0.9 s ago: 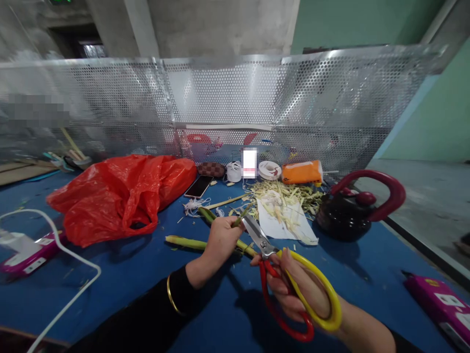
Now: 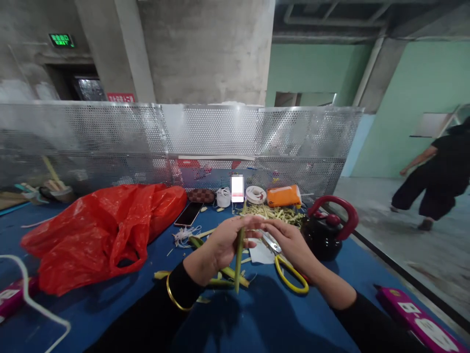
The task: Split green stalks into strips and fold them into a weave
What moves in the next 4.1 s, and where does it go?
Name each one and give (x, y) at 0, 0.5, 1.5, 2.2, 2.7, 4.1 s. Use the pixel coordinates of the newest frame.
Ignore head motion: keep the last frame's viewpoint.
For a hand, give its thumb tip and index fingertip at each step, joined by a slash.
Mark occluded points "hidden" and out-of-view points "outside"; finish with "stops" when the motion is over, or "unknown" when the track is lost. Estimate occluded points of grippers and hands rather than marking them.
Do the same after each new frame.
pale green stalk split into strips: (239, 249) (218, 231) (215, 223) (222, 229) (221, 224) (238, 241)
left hand: (254, 218)/(262, 221) (232, 202)/(237, 202) (221, 194)/(231, 198) (229, 198)/(238, 201) (229, 199)/(237, 202) (241, 208)/(250, 212)
right hand: (266, 225)/(259, 227) (233, 268)/(228, 256) (243, 241)/(242, 234) (237, 279)/(234, 284) (269, 220)/(264, 220) (237, 238)/(238, 251)

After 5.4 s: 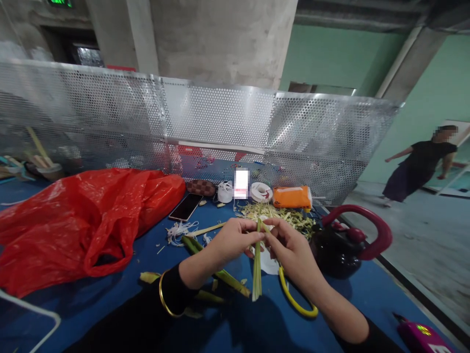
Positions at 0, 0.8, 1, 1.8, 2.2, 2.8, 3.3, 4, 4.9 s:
pale green stalk split into strips: (258, 245) (262, 252) (262, 257) (266, 244) (252, 229) (252, 231) (261, 233) stops
left hand: (269, 236)/(272, 242) (263, 230)/(259, 238) (267, 239)/(259, 248) (258, 224)/(258, 229) (242, 212)/(243, 215) (247, 217)/(249, 220) (256, 223)/(259, 220) (254, 214)/(251, 220) (256, 222)/(257, 225)
right hand: (263, 231)/(263, 226) (268, 232)/(267, 237) (268, 232)/(267, 238) (261, 243)/(262, 246) (271, 251)/(269, 247) (285, 232)/(278, 230) (274, 230)/(267, 233) (270, 241)/(279, 250) (269, 237)/(274, 247)

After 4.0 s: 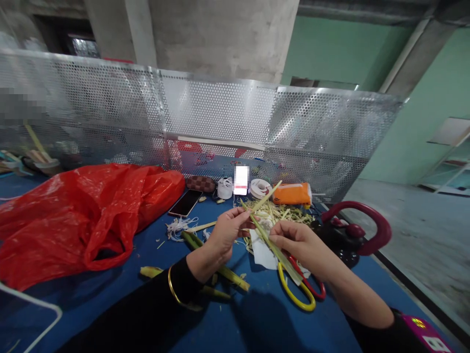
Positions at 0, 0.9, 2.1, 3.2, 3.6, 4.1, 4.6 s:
pale green stalk split into strips: (262, 230) (261, 231) (268, 243) (267, 224) (266, 225) (263, 225) (255, 230)
left hand: (254, 210)/(250, 216) (255, 218)/(256, 221) (273, 247)/(265, 253) (264, 225)/(261, 225) (267, 227)/(266, 226) (264, 223)/(263, 223) (262, 220)/(260, 220)
right hand: (270, 236)/(279, 245) (268, 233)/(273, 243) (277, 246)/(271, 253) (275, 234)/(275, 234) (268, 233)/(266, 233) (270, 233)/(260, 231) (269, 238)/(254, 227)

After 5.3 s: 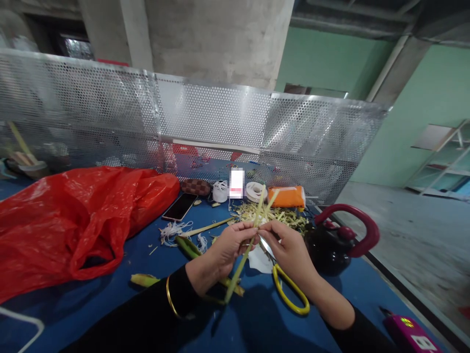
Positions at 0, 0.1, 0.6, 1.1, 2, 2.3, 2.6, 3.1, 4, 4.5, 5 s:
left hand: (262, 233)/(261, 230) (262, 234)/(261, 232) (262, 233)/(260, 244) (260, 229)/(257, 234) (251, 222)/(254, 223) (253, 225)/(256, 228) (268, 238)/(268, 247) (263, 234)/(269, 242) (254, 228)/(258, 230) (251, 226)/(255, 225) (259, 229)/(260, 233)

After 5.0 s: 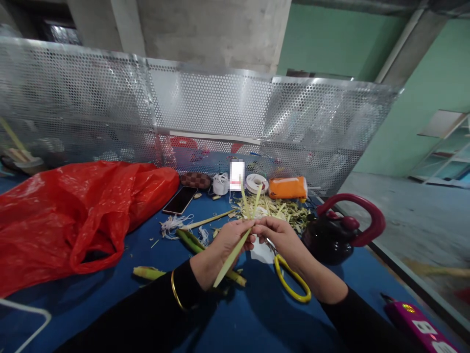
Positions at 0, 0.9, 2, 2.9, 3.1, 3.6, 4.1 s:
pale green stalk split into strips: (250, 227) (245, 223) (238, 214) (242, 252) (247, 261) (246, 264) (250, 274)
left hand: (260, 220)/(261, 225) (252, 218)/(254, 218) (242, 207)/(244, 207) (247, 237)/(247, 236) (249, 253)/(250, 252) (249, 255)/(254, 255) (259, 267)/(262, 269)
right hand: (254, 226)/(256, 234) (259, 224)/(257, 230) (269, 213)/(269, 228) (250, 280)/(237, 264) (253, 297)/(240, 286) (270, 274)/(263, 255) (268, 268)/(262, 264)

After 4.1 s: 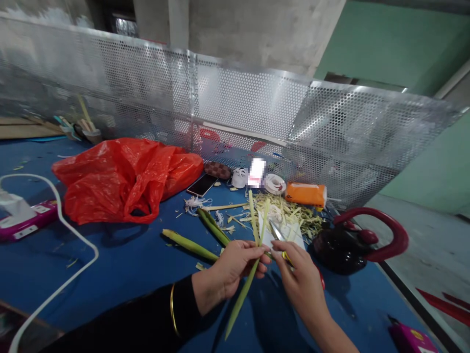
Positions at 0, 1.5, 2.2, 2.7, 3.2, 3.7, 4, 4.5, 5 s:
pale green stalk split into strips: (259, 254) (275, 255) (281, 254) (287, 250) (291, 246) (278, 251) (270, 252) (268, 255) (258, 242)
left hand: (269, 250)/(270, 253) (267, 260)/(265, 274) (266, 255)/(264, 263) (267, 252)/(265, 257) (261, 238)/(252, 252) (274, 251)/(271, 252) (268, 246)/(269, 257) (273, 255)/(272, 259) (260, 237)/(263, 238)
right hand: (276, 253)/(271, 249) (269, 255)/(268, 265) (273, 253)/(272, 261) (279, 249)/(278, 258) (286, 244)/(284, 251) (275, 247)/(274, 262) (273, 250)/(267, 255) (274, 250)/(273, 258) (276, 263)/(265, 258)

